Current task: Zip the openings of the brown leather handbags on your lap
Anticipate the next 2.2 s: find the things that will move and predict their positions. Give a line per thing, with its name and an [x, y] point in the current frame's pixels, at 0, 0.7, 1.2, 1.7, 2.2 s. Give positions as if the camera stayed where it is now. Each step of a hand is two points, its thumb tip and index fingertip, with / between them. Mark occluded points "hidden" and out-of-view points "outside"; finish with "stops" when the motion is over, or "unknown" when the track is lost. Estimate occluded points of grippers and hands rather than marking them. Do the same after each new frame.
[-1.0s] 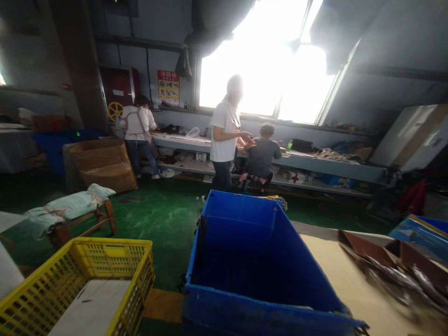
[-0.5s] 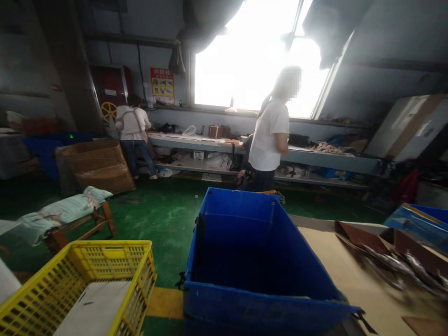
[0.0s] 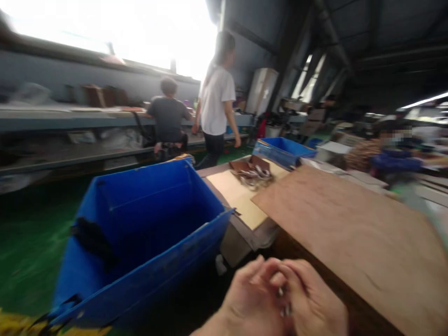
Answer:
left hand: [264, 257]/[279, 268] [250, 241]/[267, 254] [251, 246]/[267, 254] [252, 248]/[268, 253] [243, 240]/[257, 248]
right hand: [269, 263]/[265, 270] [274, 258]/[259, 253] [278, 263]/[264, 263] [273, 262]/[263, 263] [262, 257]/[257, 266]

